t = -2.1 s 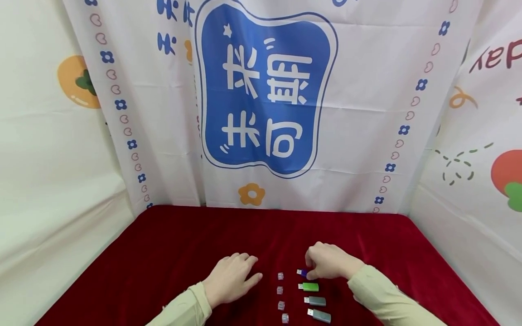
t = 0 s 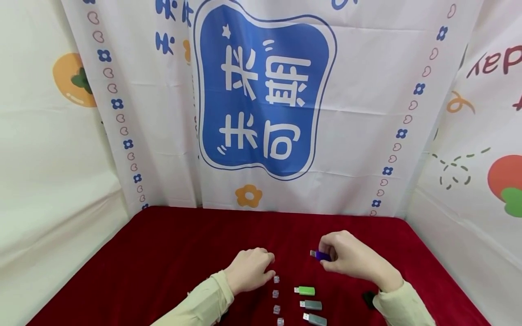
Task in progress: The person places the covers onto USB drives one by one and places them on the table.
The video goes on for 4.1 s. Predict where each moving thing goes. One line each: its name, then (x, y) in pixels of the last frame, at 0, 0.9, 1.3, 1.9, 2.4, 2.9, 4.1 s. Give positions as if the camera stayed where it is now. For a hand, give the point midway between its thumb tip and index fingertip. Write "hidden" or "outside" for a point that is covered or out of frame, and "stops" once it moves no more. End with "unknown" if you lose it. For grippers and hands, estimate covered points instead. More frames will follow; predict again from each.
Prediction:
clear plastic USB cap: (277, 279) hidden hidden hidden (286, 272) (290, 258) (291, 255)
left hand: (266, 269) (271, 280) (269, 280) (266, 281) (279, 273) (285, 261) (287, 259)

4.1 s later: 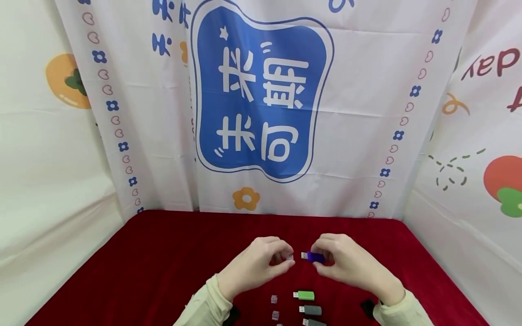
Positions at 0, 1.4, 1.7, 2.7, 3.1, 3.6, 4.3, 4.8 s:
purple USB drive: (313, 257) (309, 264) (307, 261) (307, 262) (306, 264) (305, 266) (299, 268) (293, 274)
clear plastic USB cap: (290, 258) (296, 262) (296, 259) (296, 262) (295, 264) (293, 266) (290, 267) (285, 274)
left hand: (287, 261) (291, 266) (288, 264) (289, 267) (289, 269) (286, 273) (272, 264) (270, 267)
right hand: (305, 261) (301, 266) (300, 265) (299, 266) (297, 267) (295, 270) (293, 273) (288, 276)

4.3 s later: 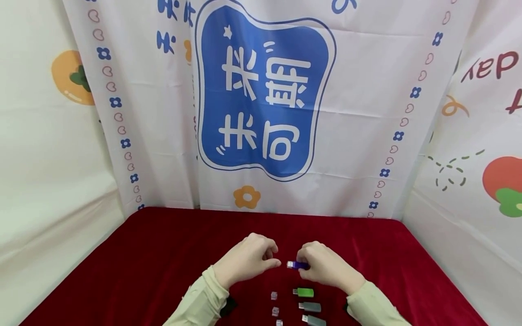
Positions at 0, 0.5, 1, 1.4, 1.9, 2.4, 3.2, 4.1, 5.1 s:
green USB drive: (304, 292) (304, 292) (304, 292) (304, 292) (301, 294) (300, 287) (309, 259) (314, 249) (313, 250)
left hand: (273, 260) (271, 263) (269, 267) (269, 269) (269, 270) (268, 268) (268, 269) (268, 290) (269, 300)
right hand: (293, 270) (288, 274) (293, 271) (299, 286) (300, 291) (299, 289) (303, 265) (307, 256) (306, 256)

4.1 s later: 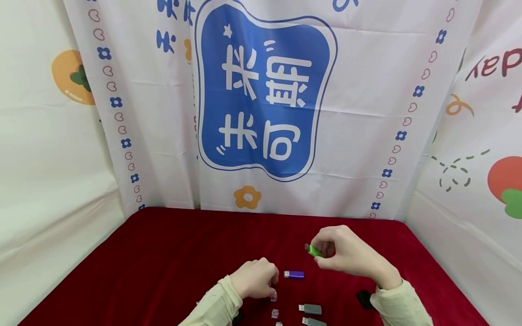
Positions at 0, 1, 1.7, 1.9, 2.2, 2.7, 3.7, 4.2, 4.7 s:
clear plastic USB cap: (273, 298) hidden hidden hidden hidden (279, 280) (284, 253) (287, 249) (290, 253)
left hand: (268, 291) (268, 301) (268, 299) (266, 298) (267, 294) (269, 283) (280, 257) (283, 251) (285, 256)

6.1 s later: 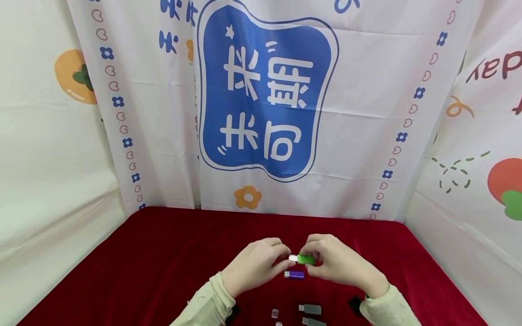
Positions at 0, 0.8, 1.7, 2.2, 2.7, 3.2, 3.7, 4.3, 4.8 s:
green USB drive: (304, 259) (304, 260) (301, 265) (294, 277) (293, 281) stops
clear plastic USB cap: (293, 258) (293, 258) (291, 263) (283, 276) (286, 280) stops
left hand: (285, 261) (285, 263) (283, 268) (272, 268) (270, 270) (270, 274) (268, 278) stops
right hand: (296, 265) (294, 266) (290, 271) (287, 279) (294, 281) (295, 283) (307, 299) (308, 303) (308, 306)

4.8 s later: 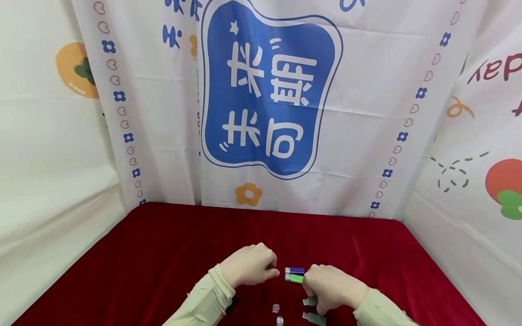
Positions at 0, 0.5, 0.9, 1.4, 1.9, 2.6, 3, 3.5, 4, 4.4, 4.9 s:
gray USB drive: (312, 302) (309, 273) (316, 263) (320, 261) stops
clear plastic USB cap: (276, 308) (276, 308) (276, 308) (276, 308) (276, 308) hidden hidden hidden hidden (278, 299) (284, 278)
left hand: (267, 275) (263, 275) (266, 282) (267, 286) (268, 293) (272, 307) (271, 309) (272, 309) (271, 312) (267, 300) (275, 278)
right hand: (310, 301) (301, 280) (308, 269) (312, 266) stops

